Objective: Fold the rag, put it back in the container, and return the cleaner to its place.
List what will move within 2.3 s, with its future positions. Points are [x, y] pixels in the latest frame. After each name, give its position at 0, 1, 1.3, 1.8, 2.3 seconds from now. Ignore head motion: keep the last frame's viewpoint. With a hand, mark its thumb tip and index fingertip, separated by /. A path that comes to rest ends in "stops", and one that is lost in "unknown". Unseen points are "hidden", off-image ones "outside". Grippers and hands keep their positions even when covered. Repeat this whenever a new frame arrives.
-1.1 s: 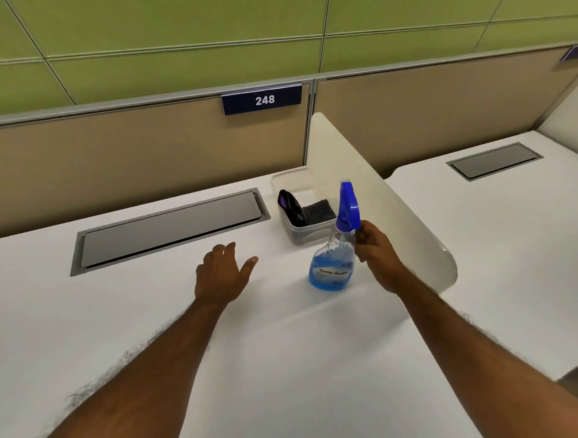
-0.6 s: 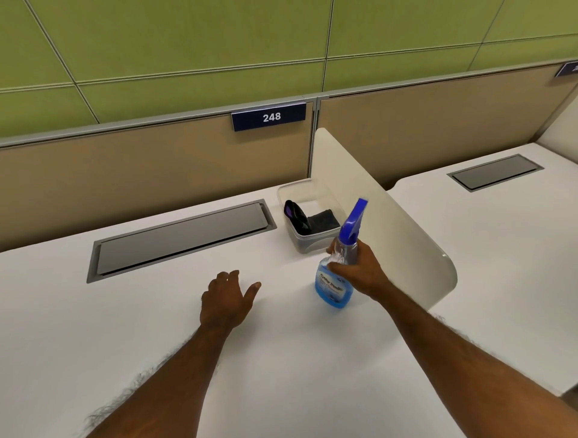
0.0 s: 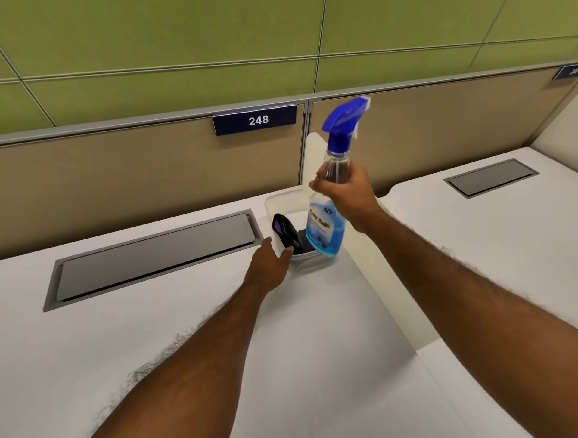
blue cleaner spray bottle: [333, 185] [303, 180] [301, 182] [301, 181] [299, 191]
left hand: [292, 247]/[270, 237] [293, 253]/[276, 237] [293, 252]/[276, 237] [294, 250]/[275, 238] [242, 266]/[225, 253]
right hand: [312, 183]/[319, 176] [292, 174]/[300, 170] [284, 172]/[302, 172] [283, 176]/[311, 173] [291, 222]/[312, 206]

